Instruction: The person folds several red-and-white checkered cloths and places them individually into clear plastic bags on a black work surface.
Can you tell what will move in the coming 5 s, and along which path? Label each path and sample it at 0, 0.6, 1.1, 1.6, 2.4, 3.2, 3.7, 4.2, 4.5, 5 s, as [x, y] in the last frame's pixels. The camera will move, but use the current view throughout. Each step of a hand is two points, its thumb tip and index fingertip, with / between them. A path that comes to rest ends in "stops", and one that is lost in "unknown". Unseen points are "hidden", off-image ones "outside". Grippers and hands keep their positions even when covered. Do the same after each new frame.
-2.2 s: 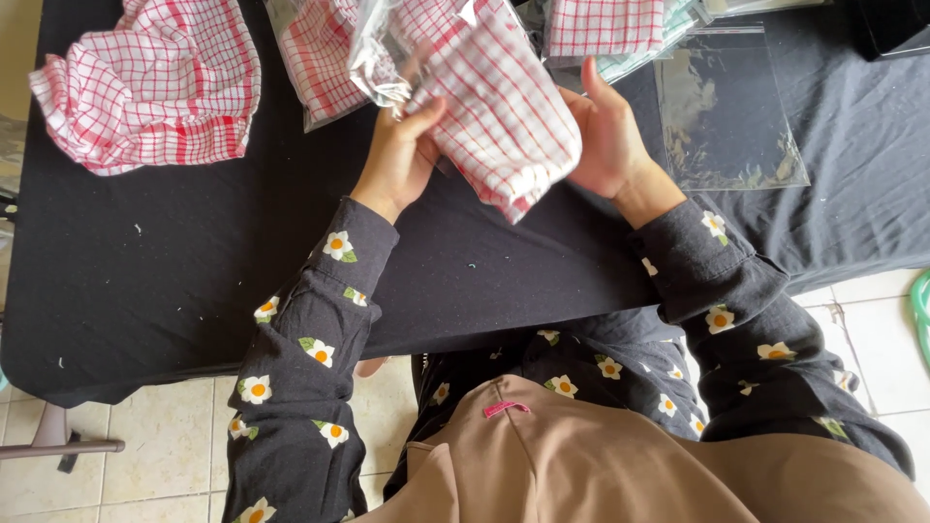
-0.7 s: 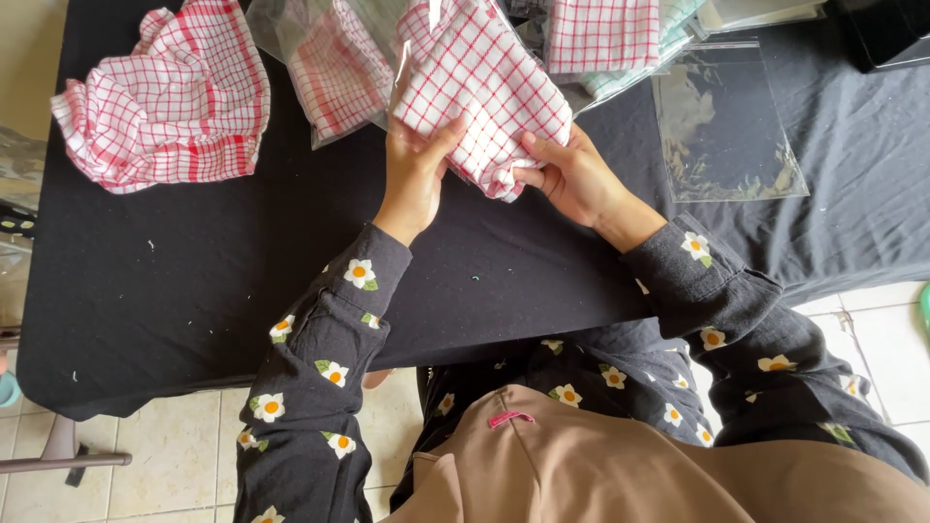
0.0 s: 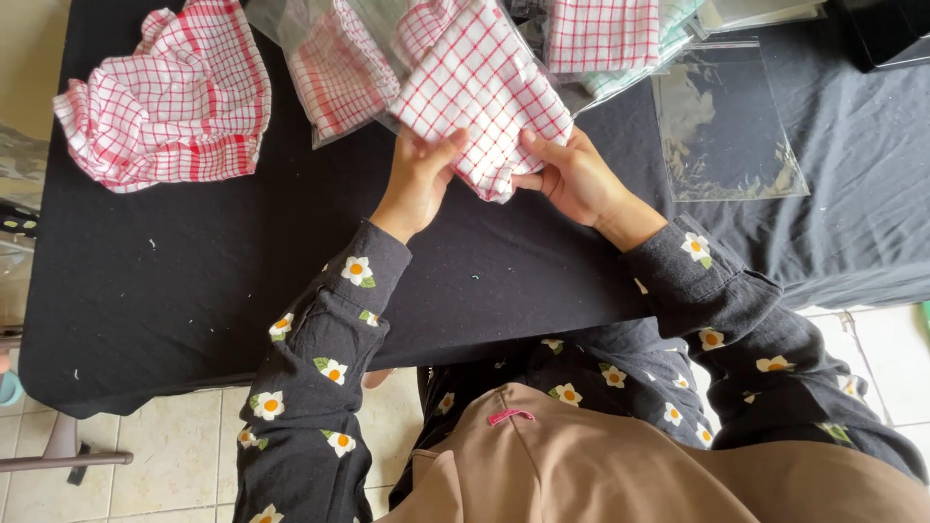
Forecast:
folded checkered cloth in clear bag: [482, 99] [475, 97] [469, 89] [480, 88] [482, 92] [472, 82] [475, 93] [479, 94] [430, 73] [407, 66]
left hand: [472, 130]/[444, 83] [429, 93]/[425, 62] [459, 112]/[448, 81] [464, 109]/[456, 84] [486, 135]/[458, 89] [475, 119]/[442, 93] [442, 99]/[440, 78] [417, 99]/[425, 95] [388, 87]/[374, 65] [363, 89]/[370, 58]
right hand: [523, 128]/[513, 121] [529, 127]/[510, 112] [518, 136]/[510, 112] [492, 181]/[522, 108] [524, 116]/[504, 115] [527, 123]/[503, 109] [526, 130]/[503, 111] [537, 124]/[512, 99] [591, 81]/[572, 70] [517, 174]/[473, 179]

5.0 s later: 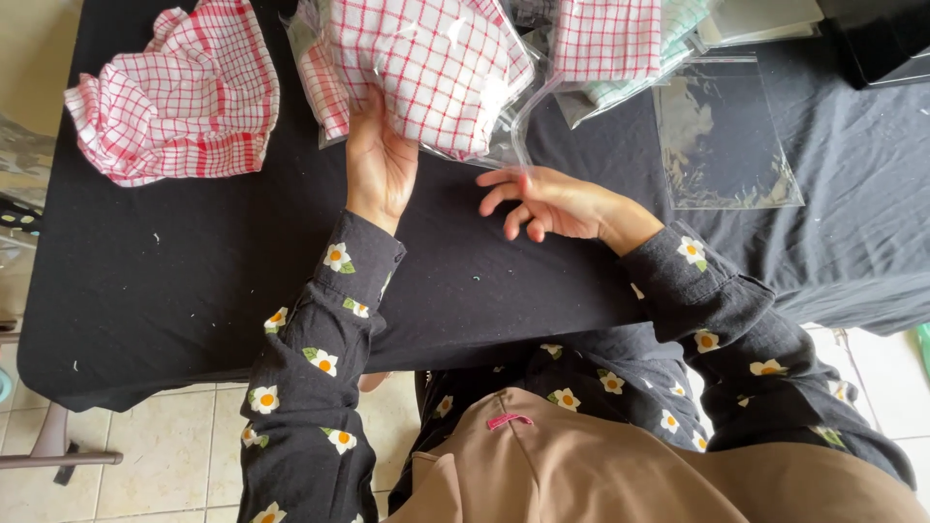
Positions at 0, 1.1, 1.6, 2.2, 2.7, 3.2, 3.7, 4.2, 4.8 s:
folded checkered cloth in clear bag: [429, 70] [465, 51] [399, 18] stops
red-and-white checkered cloth: [180, 105] [180, 105] [166, 104] [258, 135] [374, 135] [468, 118] [499, 165] [481, 158] [484, 149]
left hand: [373, 92]/[381, 63] [352, 113]/[356, 80] [272, 101]/[258, 106] [411, 105]/[415, 73] [528, 220]/[551, 186] [468, 223]/[453, 216] [453, 180]/[470, 172] [362, 95]/[316, 70] [341, 73]/[327, 55]
right hand: [523, 179]/[478, 184] [489, 11]/outside [476, 142]/[468, 121] [467, 126]/[459, 92] [541, 96]/[552, 112] [669, 71]/[642, 55] [655, 58]/[656, 55] [599, 76]/[646, 9] [649, 45]/[644, 27]

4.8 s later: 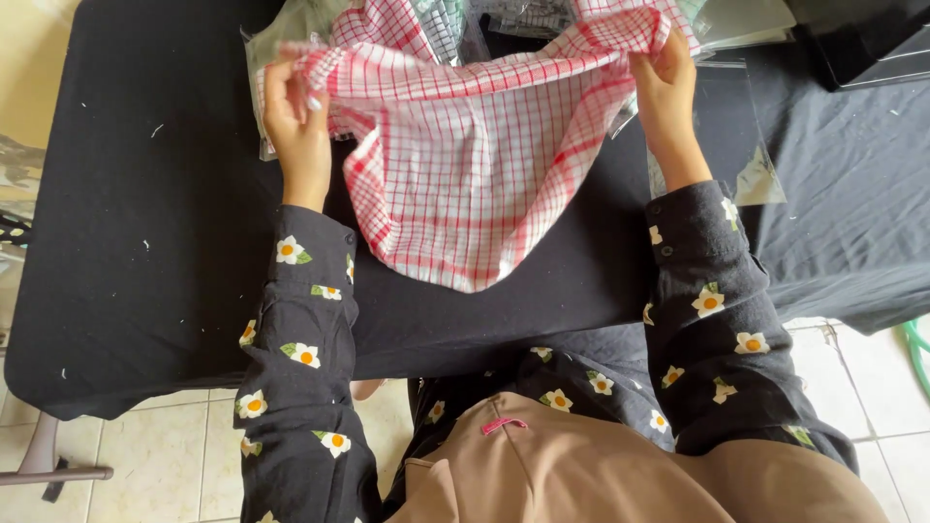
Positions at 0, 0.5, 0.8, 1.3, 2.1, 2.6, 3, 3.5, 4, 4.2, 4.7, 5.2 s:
red-and-white checkered cloth: [468, 153] [467, 147] [462, 145] [477, 154] [479, 158] [472, 161] [477, 168] [487, 184] [479, 176] [463, 130] [455, 128] [454, 125]
left hand: [329, 82]/[315, 65] [381, 154]/[328, 174] [377, 177]/[352, 177] [337, 228]/[316, 205] [345, 109]/[315, 80] [321, 114]/[316, 91] [327, 119]/[333, 125] [314, 104]/[307, 117] [302, 106]/[295, 108] [297, 92]/[298, 78] [308, 143]/[304, 148] [313, 135]/[317, 151]
right hand: [630, 52]/[624, 34] [548, 131]/[551, 120] [504, 191]/[544, 207] [563, 243]/[587, 243] [615, 58]/[655, 11] [589, 158]/[576, 146] [632, 199]/[633, 213] [646, 117]/[669, 121] [650, 94]/[663, 102] [642, 58]/[660, 21] [620, 91]/[638, 96] [590, 87]/[595, 56]

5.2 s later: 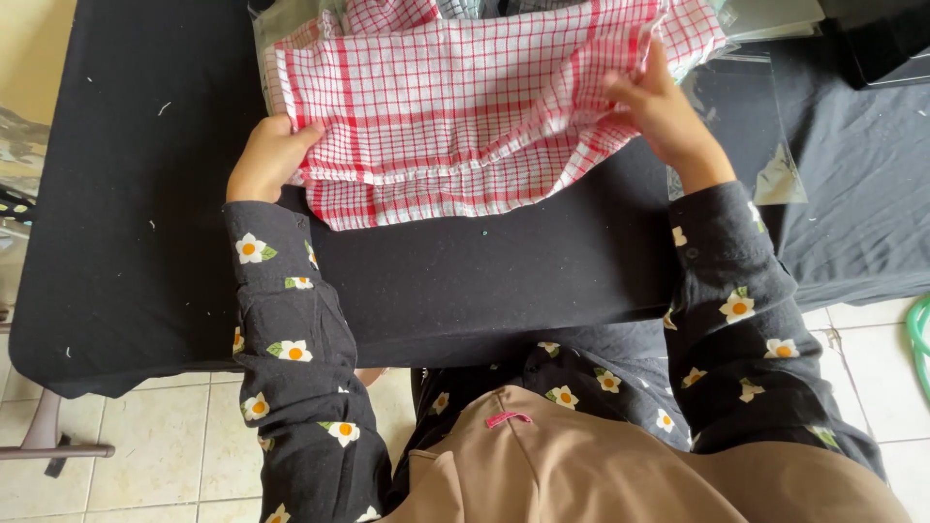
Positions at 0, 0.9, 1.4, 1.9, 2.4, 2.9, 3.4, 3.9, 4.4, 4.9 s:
red-and-white checkered cloth: [468, 116] [483, 123] [488, 124] [489, 140] [488, 141] [493, 142] [491, 143] [497, 143] [489, 129] [482, 137]
left hand: [323, 122]/[327, 138] [331, 172]/[324, 177] [335, 182]/[337, 186] [317, 210]/[311, 214] [310, 192]/[300, 202] [307, 184]/[297, 188] [307, 86]/[298, 68] [333, 100]/[298, 61] [289, 71]/[298, 74] [325, 124]/[315, 107]
right hand: [607, 82]/[614, 50] [668, 138]/[663, 133] [661, 162]/[665, 160] [673, 186]/[669, 157] [671, 173]/[691, 180] [666, 144]/[679, 161] [655, 60]/[679, 33] [658, 67]/[687, 54] [676, 35]/[671, 32] [668, 127]/[665, 125]

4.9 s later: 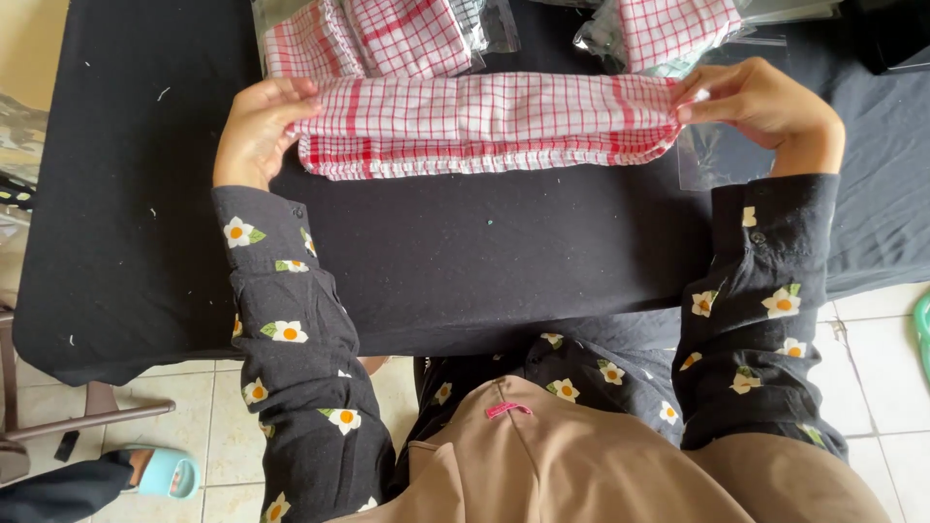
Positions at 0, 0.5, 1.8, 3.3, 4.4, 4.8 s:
red-and-white checkered cloth: [487, 123] [491, 129] [479, 141] [555, 133] stops
left hand: [326, 110]/[316, 91] [317, 117]/[315, 105] [310, 126]/[310, 103] [463, 169]/[514, 127] [501, 164]/[518, 135] [447, 139]/[421, 83]
right hand: [678, 114]/[675, 112] [676, 102]/[684, 126] [615, 61]/[627, 37] [512, 112]/[515, 121] [457, 154]/[465, 96] [443, 187]/[479, 100]

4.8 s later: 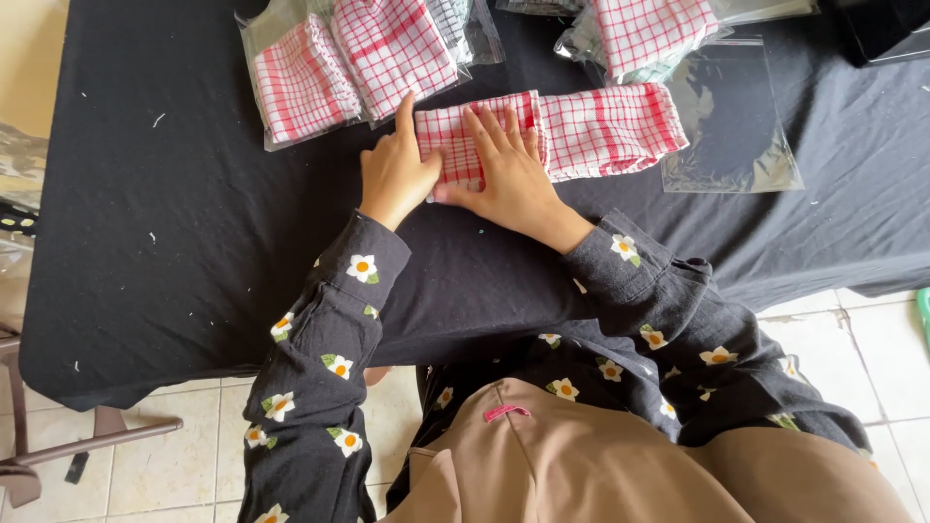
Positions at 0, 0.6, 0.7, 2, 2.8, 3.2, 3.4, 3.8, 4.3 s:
red-and-white checkered cloth: [545, 138] [519, 133] [507, 134] [487, 157] stops
empty clear plastic bag: [728, 116] [728, 116] [728, 116] [728, 116] [718, 118] [662, 139] [640, 148] [643, 166] [527, 44]
left hand: [437, 149]/[409, 95] [426, 102]/[408, 52] [422, 100]/[408, 54] [493, 147]/[490, 131] [515, 180]/[512, 132] stops
right hand: [435, 196]/[467, 110] [465, 149]/[464, 144] [475, 141]/[466, 146] [529, 127]/[510, 108] [686, 97]/[710, 60] [675, 111]/[702, 100] [679, 111]/[689, 117] [694, 84]/[677, 42] [598, 7]/[588, 13]

